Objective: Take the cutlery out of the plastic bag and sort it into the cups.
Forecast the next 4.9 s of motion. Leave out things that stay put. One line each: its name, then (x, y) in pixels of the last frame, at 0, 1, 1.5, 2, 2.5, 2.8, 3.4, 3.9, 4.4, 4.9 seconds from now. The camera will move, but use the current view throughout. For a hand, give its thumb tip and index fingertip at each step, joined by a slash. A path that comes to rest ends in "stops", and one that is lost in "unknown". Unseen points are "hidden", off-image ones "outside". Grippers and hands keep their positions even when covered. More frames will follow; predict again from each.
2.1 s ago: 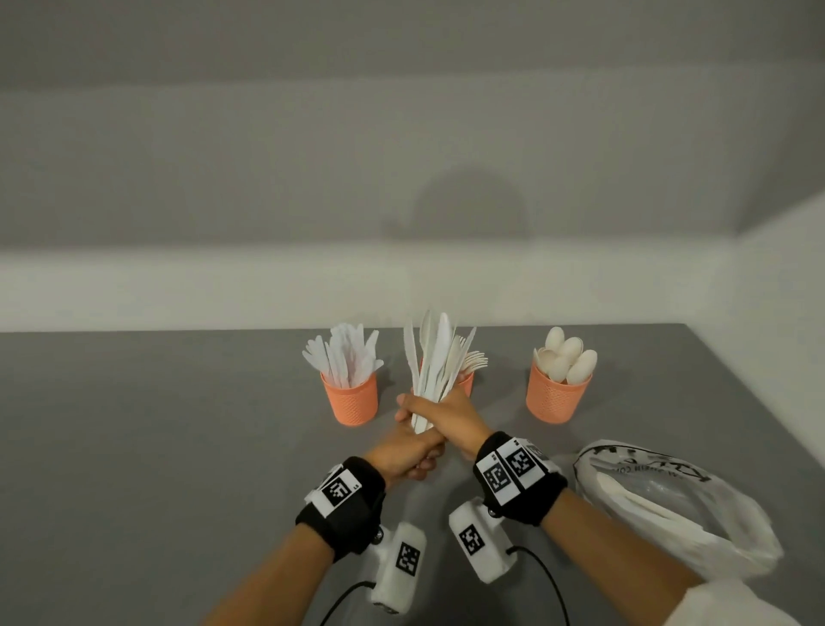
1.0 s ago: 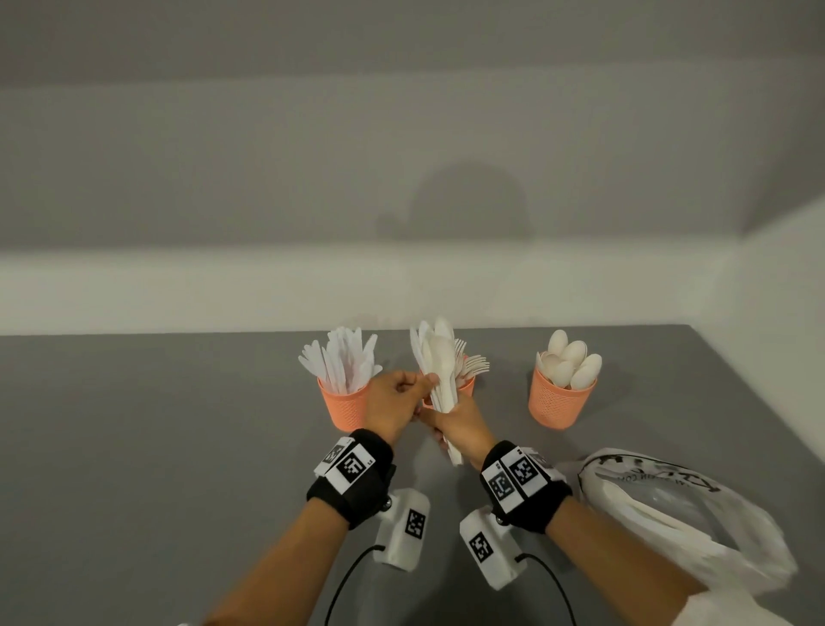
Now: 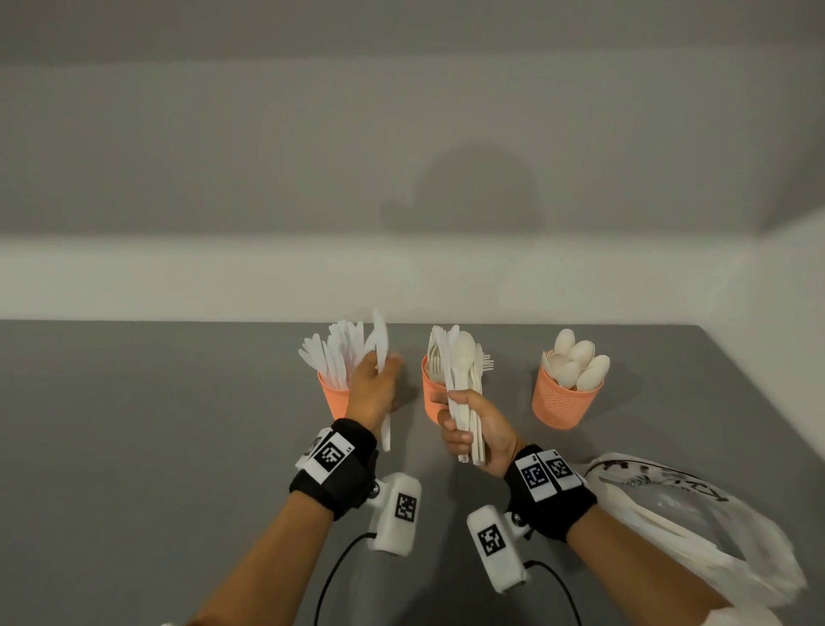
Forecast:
bunch of mixed white cutlery: (463, 391) (465, 392) (458, 388) (462, 380) (436, 403) (455, 397) (456, 393) stops
bunch of white plastic knives: (382, 374) (395, 388) (408, 375) (374, 371) (409, 389) (400, 378) (406, 384) (381, 367) (414, 373) (385, 344)
left hand: (396, 353)/(400, 363) (430, 366)/(430, 380) (428, 368)/(441, 379) (398, 343)/(398, 363) (460, 383)/(457, 380) (434, 332)/(435, 363) (440, 367)/(435, 385) (399, 344)/(400, 358) (440, 374)/(446, 373) (403, 332)/(407, 346)
right hand: (447, 393)/(432, 399) (449, 407)/(433, 404) (436, 406)/(424, 409) (445, 404)/(432, 406) (410, 443)/(410, 454) (429, 393)/(432, 407) (434, 381)/(424, 400) (440, 386)/(430, 387) (440, 397)/(439, 402) (443, 384)/(439, 403)

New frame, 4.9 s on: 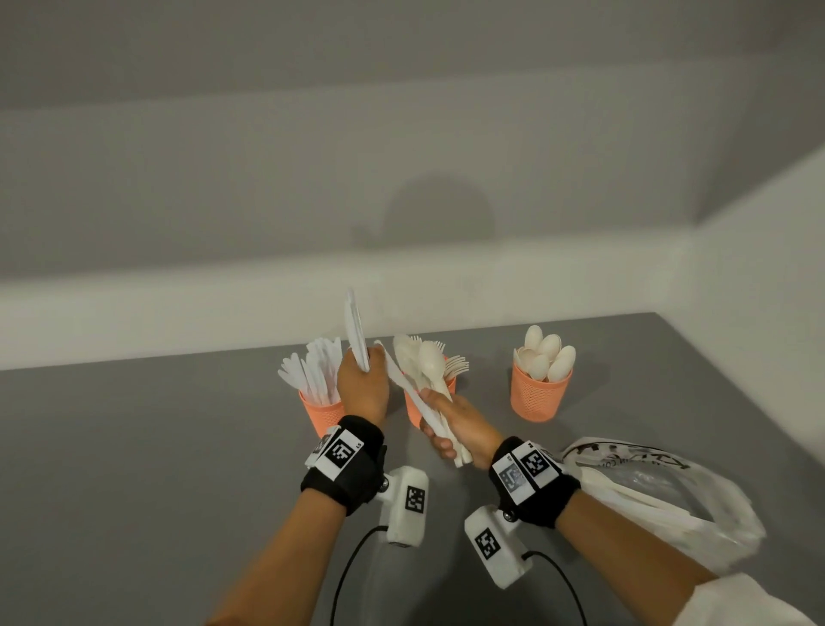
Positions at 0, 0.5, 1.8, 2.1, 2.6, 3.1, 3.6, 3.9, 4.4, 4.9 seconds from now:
bunch of mixed white cutlery: (437, 394) (435, 384) (460, 388) (446, 391) (439, 393) (449, 384) (462, 372) (468, 369) (464, 370) (449, 375)
bunch of white plastic knives: (361, 355) (392, 392) (382, 402) (390, 376) (395, 382) (369, 404) (270, 333) (286, 357) (318, 368) hidden
left hand: (377, 342)/(382, 355) (402, 376)/(412, 389) (393, 378)/(408, 388) (421, 370)/(417, 377) (415, 377)/(419, 383) (380, 384)/(387, 409) (281, 310)/(301, 344) (293, 330)/(306, 356) (316, 351)/(308, 340) (355, 333)/(319, 315)
right hand: (420, 387)/(418, 406) (421, 387)/(419, 386) (446, 371)/(431, 390) (423, 385)/(418, 400) (424, 387)/(415, 399) (431, 379)/(433, 397) (440, 365)/(458, 400) (448, 363)/(455, 389) (444, 364)/(437, 387) (433, 367)/(440, 399)

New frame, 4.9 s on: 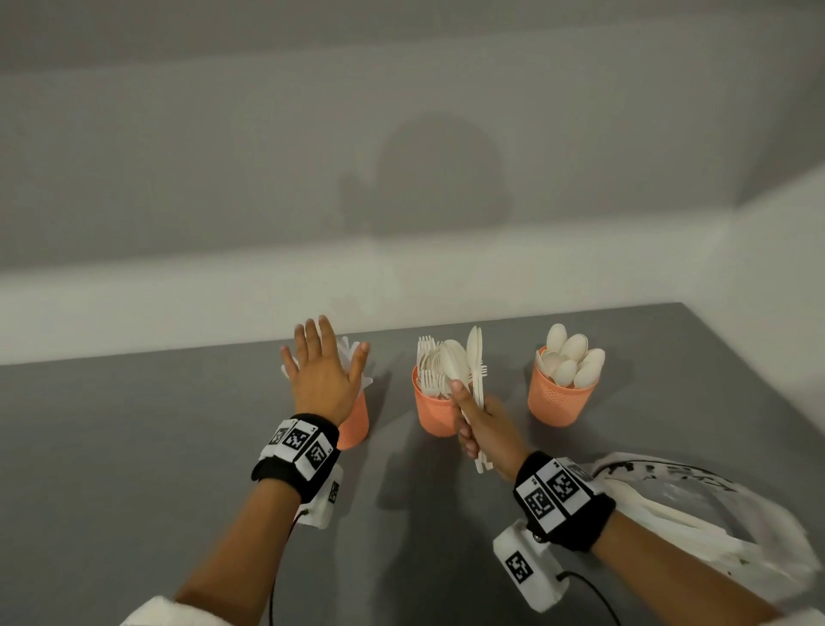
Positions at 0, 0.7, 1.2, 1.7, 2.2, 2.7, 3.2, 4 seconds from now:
white plastic bag with black lettering: (706, 521) (706, 521) (706, 521) (706, 521) (720, 539) (524, 532) (499, 534) (500, 526)
bunch of mixed white cutlery: (470, 390) (438, 402) (501, 401) (638, 381) (689, 320) (612, 286) (577, 319) (568, 340)
left hand: (363, 339)/(322, 317) (456, 388)/(463, 391) (483, 390)/(476, 380) (526, 495)/(532, 498) (605, 505)/(604, 468) (420, 543)/(422, 499) (397, 553)/(397, 510) (411, 516)/(401, 492)
right hand: (452, 380)/(461, 417) (437, 440)/(440, 394) (479, 412)/(472, 409) (627, 401)/(632, 383) (684, 337)/(682, 317) (599, 298)/(605, 296) (567, 335)/(569, 336) (561, 327)/(569, 313)

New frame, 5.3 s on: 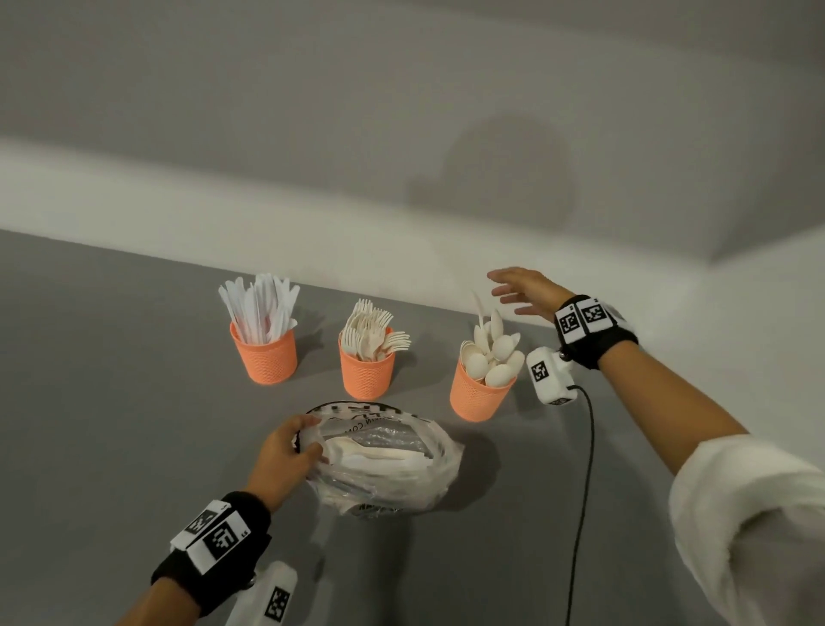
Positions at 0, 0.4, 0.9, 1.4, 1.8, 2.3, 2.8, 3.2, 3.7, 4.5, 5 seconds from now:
white plastic bag with black lettering: (379, 457) (387, 455) (389, 450) (386, 453) (384, 454) (383, 453) (386, 454) (386, 454) (387, 455) (371, 456) (347, 467)
bunch of white plastic spoons: hidden hidden hidden hidden hidden hidden hidden hidden (375, 450) (358, 449) (346, 457)
right hand: (492, 273)/(489, 277) (488, 299)/(490, 286) (508, 304)/(503, 294) (500, 322)/(490, 328) (464, 347)/(465, 322) (491, 318)/(495, 300) (451, 331)/(466, 327) (447, 342)/(453, 319) (489, 346)/(515, 303) (375, 445)/(367, 443) (334, 475)/(354, 461)

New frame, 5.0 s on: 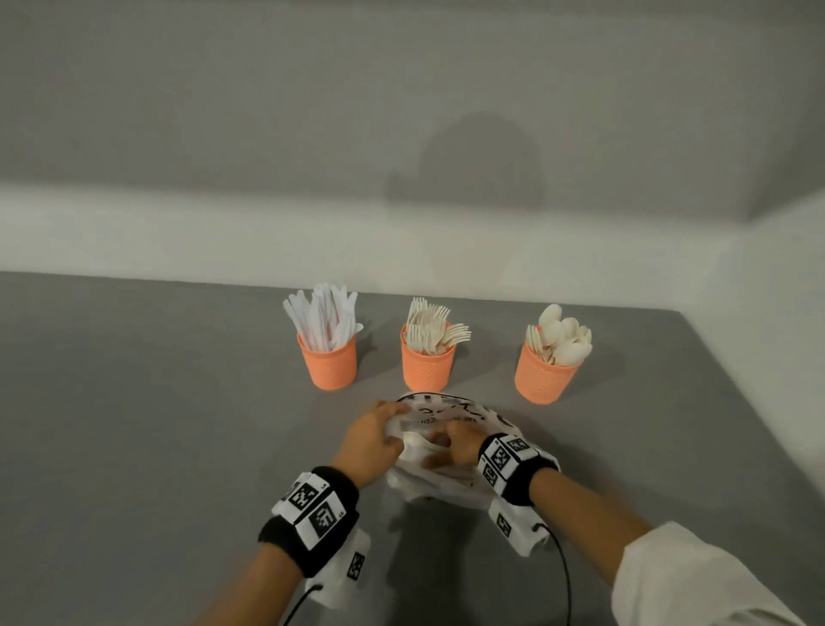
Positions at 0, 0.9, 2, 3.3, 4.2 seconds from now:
white plastic bag with black lettering: (445, 452) (482, 465) (499, 451) stops
bunch of white plastic spoons: (420, 449) (500, 384) (392, 346) (424, 336) (431, 333)
small bunch of white plastic knives: hidden hidden (380, 344) (368, 345) (320, 313)
left hand: (392, 442)/(407, 408) (450, 430)/(463, 421) (411, 323)/(416, 338) (362, 321)/(362, 324) (335, 326)/(331, 309)
right hand: (420, 465)/(432, 451) (461, 358)/(479, 381) (378, 376)/(376, 366) (411, 342)/(405, 346) (438, 333)/(419, 343)

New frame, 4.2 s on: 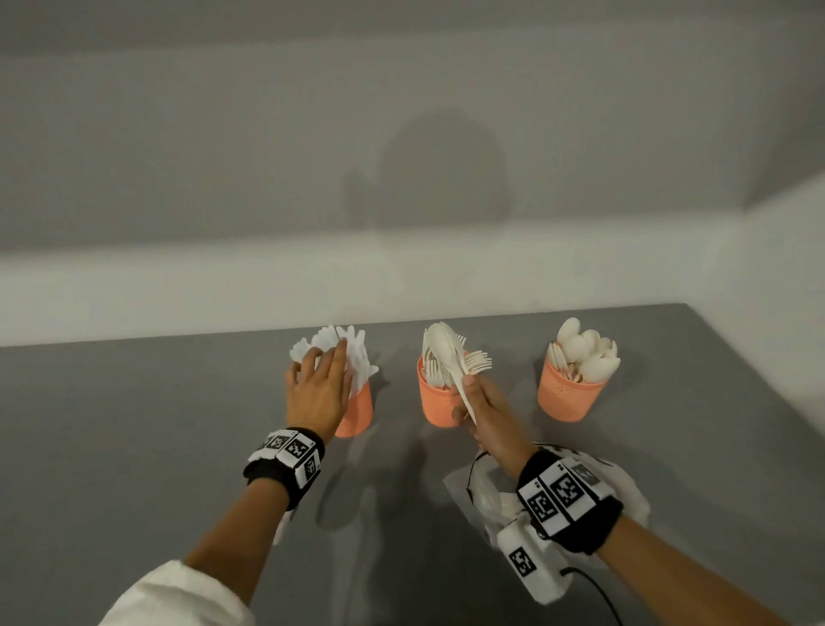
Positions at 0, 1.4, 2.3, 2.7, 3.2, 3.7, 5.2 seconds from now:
white plastic bag with black lettering: (548, 497) (548, 497) (591, 509) (580, 505) (578, 505) (564, 513) (549, 520)
bunch of white plastic spoons: (455, 369) (524, 401) (611, 327) (588, 357) hidden hidden hidden
bunch of white plastic forks: hidden (536, 505) (536, 505) (536, 505) (536, 505) (518, 497) (535, 453)
left hand: (350, 375)/(343, 355) (527, 348)/(523, 353) (497, 488)/(526, 488) (489, 487)/(498, 465) (487, 486)/(492, 460) (492, 489)/(488, 444) (454, 492)/(459, 462)
right hand: (466, 373)/(448, 386) (512, 386)/(486, 369) (599, 330)/(592, 314) (581, 348)/(564, 329) (550, 348)/(545, 330) (533, 490)/(520, 481) (523, 480)/(521, 480)

